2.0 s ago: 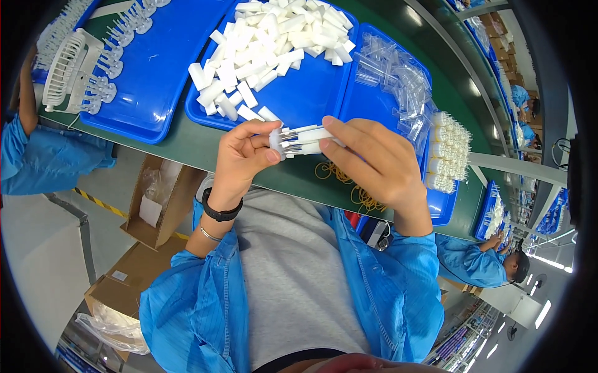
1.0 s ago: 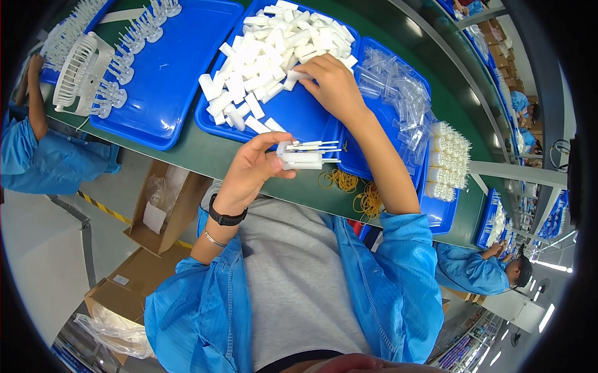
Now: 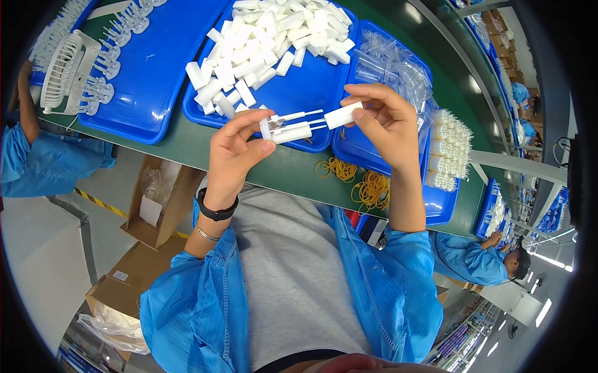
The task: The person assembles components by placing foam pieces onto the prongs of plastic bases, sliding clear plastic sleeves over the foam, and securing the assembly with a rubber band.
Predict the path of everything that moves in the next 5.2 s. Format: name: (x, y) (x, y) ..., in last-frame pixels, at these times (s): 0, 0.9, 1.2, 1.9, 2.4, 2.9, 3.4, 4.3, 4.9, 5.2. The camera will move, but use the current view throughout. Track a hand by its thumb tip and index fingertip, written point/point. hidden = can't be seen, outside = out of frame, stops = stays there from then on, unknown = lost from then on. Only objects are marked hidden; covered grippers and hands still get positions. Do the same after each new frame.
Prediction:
white plastic base with prongs: (282, 128) (292, 137) (294, 139) (294, 142) (287, 143) (286, 153) (267, 125) (272, 134) (278, 142) (282, 142)
pair of white foam pieces: (292, 133) (304, 143) (306, 143) (304, 148) (297, 153) (293, 163) hidden hidden hidden hidden
pair of white foam pieces: (344, 116) (322, 124) (306, 129) (304, 132) (296, 134) (297, 143) hidden hidden hidden hidden
pair of white foam pieces: hidden hidden hidden hidden hidden (293, 69) (340, 98) (299, 139) (298, 138) (296, 143)
left hand: (273, 147)/(267, 112) (285, 155)/(281, 124) (286, 160)/(284, 128) (287, 161)/(283, 136) (280, 161)/(275, 123) (274, 170)/(278, 128) (257, 140)/(259, 108) (249, 127)/(267, 123) (257, 127)/(273, 136) (267, 133)/(276, 138)
right hand: (356, 112)/(345, 88) (338, 117)/(333, 101) (322, 123)/(318, 111) (312, 127)/(305, 114) (327, 102)/(305, 93) (293, 73)/(287, 64) (346, 105)/(334, 84) (308, 149)/(303, 131) (314, 142)/(312, 127) (308, 143)/(308, 130)

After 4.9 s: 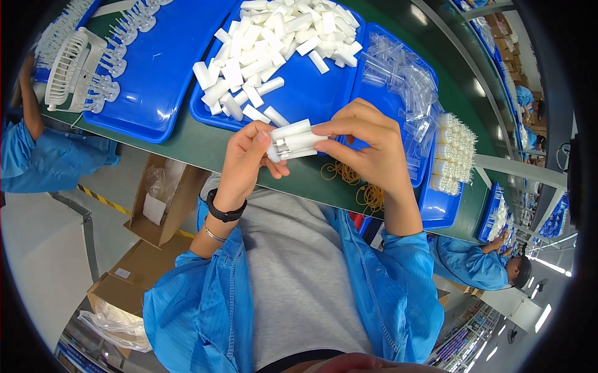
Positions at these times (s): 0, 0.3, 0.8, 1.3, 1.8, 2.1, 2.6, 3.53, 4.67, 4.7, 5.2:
white plastic base with prongs: (285, 144) (289, 144) (292, 150) (311, 157) (300, 156) (304, 155) (292, 143) (271, 129) (277, 133) stops
pair of white foam pieces: (306, 141) (303, 145) (310, 149) (328, 158) (309, 157) (314, 154) (302, 134) hidden hidden hidden hidden
pair of white foam pieces: hidden hidden hidden hidden hidden hidden (269, 86) (346, 101) (321, 141) (321, 139) (320, 136)
left hand: (264, 129)/(280, 138) (274, 135)/(283, 140) (274, 134)/(281, 147) (296, 147)/(298, 153) (283, 142)/(290, 151) (285, 140)/(295, 151) (286, 159)/(281, 119) (249, 132)/(263, 119) (250, 124)/(268, 131) (251, 124)/(268, 132) (251, 122)/(272, 120)
right hand: (321, 144)/(320, 130) (315, 146)/(315, 133) (329, 157)/(325, 136) (323, 164)/(320, 147) (331, 164)/(327, 143) (325, 164)/(322, 136) (327, 100)/(320, 82) (353, 110)/(356, 100) (337, 148)/(337, 145) (337, 147)/(337, 144) (343, 149)/(335, 139)

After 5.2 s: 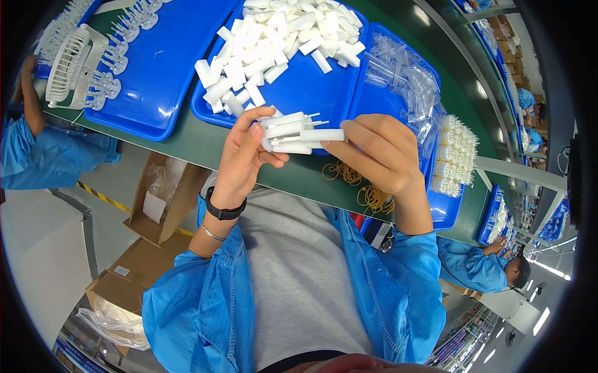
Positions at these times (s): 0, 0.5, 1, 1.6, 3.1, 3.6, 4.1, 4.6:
white plastic base with prongs: (280, 133) (279, 121) (282, 134) (296, 144) (297, 145) (281, 126) (284, 128) (285, 137)
pair of white foam pieces: (322, 136) (325, 124) (328, 124) (304, 143) (307, 135) hidden hidden hidden
pair of white foam pieces: hidden hidden hidden hidden (338, 61) (349, 105) (337, 120) (324, 132)
white foam piece: (321, 62) (321, 62) (321, 62) (321, 62) (318, 65) (319, 102) stops
left hand: (254, 121)/(274, 119) (257, 124)/(271, 113) (265, 135)/(273, 128) (280, 146)/(287, 121) (283, 157)/(283, 126) (266, 140)/(264, 109) (268, 141)/(268, 112) (266, 144)/(272, 118)
right hand: (346, 150)/(338, 139) (335, 136)/(331, 126) (339, 139)/(333, 126) (322, 154)/(321, 135) (325, 73)/(330, 67) (363, 114)/(364, 104) (353, 135)/(350, 123) (342, 152)/(330, 139)

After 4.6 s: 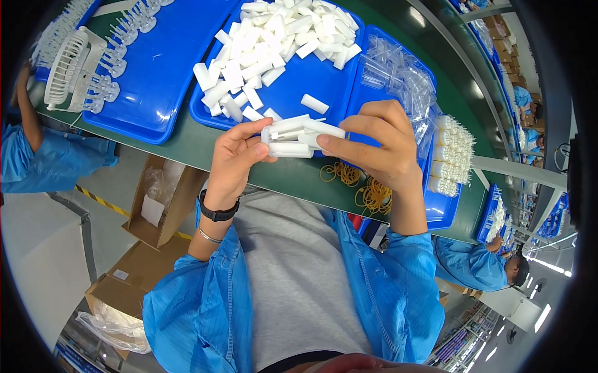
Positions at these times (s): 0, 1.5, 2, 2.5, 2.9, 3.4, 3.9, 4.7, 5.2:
pair of white foam pieces: (321, 133) (271, 132) hidden hidden hidden hidden hidden hidden hidden
clear plastic sleeve: hidden (378, 69) (360, 88) (323, 141) (321, 139) (318, 143) (314, 138) (313, 140) (311, 144)
left hand: (264, 146)/(270, 120) (269, 146)/(271, 124) (274, 152)/(274, 123) (285, 155)/(285, 129) (283, 148)/(281, 126) (291, 154)/(289, 132) unknown
right hand: (339, 153)/(327, 140) (375, 77)/(375, 56) (366, 100)/(362, 79) (327, 155)/(324, 131) (325, 149)/(330, 131) (325, 146)/(324, 131) (315, 154)/(311, 126) (327, 153)/(324, 144) (321, 158)/(324, 147)

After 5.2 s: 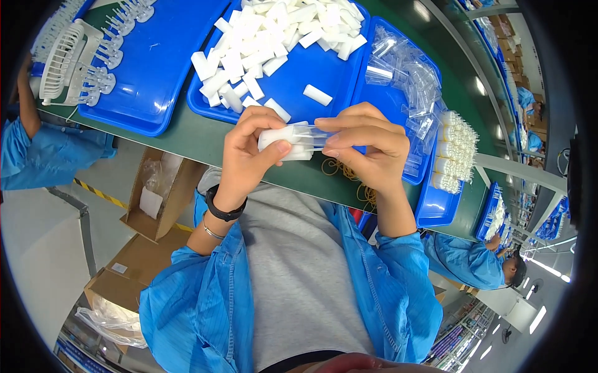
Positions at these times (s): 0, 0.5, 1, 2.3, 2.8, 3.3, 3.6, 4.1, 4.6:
white plastic base with prongs: (280, 142) (280, 143) (276, 137) (297, 136) (295, 138) (296, 139) (297, 138) (297, 139) (297, 148)
clear plastic sleeve: (314, 137) (314, 135) (326, 131) (309, 144) (304, 148) (305, 150) (306, 150) (307, 152) (310, 160)
clear plastic sleeve: hidden hidden (379, 74) (379, 74) (381, 85) (377, 94) (368, 108) (345, 132) (341, 139)
clear plastic sleeve: hidden hidden hidden hidden hidden (346, 97) (318, 104) stops
left hand: (289, 145)/(285, 125) (289, 143)/(285, 126) (283, 144)/(282, 121) (287, 143)/(293, 119) (283, 147)/(288, 118) (286, 149)/(289, 122) (285, 148)/(289, 121) (288, 150)/(292, 124) (300, 164)/(301, 136)
right hand: (324, 151)/(328, 140) (321, 152)/(325, 143) (332, 140)/(329, 119) (333, 161)/(325, 128) (376, 92)/(381, 75) (369, 102)/(372, 86) (367, 114)/(363, 99) (347, 141)/(347, 130) (336, 151)/(339, 134)

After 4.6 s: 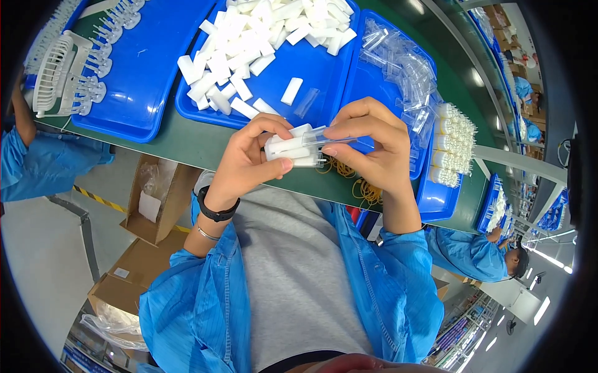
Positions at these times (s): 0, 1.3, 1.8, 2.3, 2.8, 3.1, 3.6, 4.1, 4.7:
white plastic base with prongs: (287, 148) (281, 143) (280, 147) (278, 150) (277, 153) (274, 152) (284, 137) (285, 155) (278, 142)
clear plastic sleeve: (301, 160) (297, 153) (296, 156) (292, 158) (289, 161) (289, 161) hidden hidden hidden
clear plastic sleeve: (329, 139) (325, 136) (321, 133) (313, 141) (318, 146) (319, 144) (321, 133) (298, 150) (288, 154)
left hand: (291, 165)/(290, 136) (292, 153)/(293, 130) (291, 149)/(285, 135) (290, 151)/(284, 136) (289, 156)/(287, 141) (290, 156)/(287, 141) (265, 145)/(272, 119) (259, 153)/(281, 124) (272, 145)/(277, 119)
right hand: (326, 150)/(328, 133) (333, 141)/(332, 124) (334, 141)/(332, 126) (322, 150)/(329, 137) (329, 152)/(327, 131) (328, 150)/(325, 129) (333, 139)/(333, 115) (309, 155)/(302, 136) (337, 105)/(326, 86)

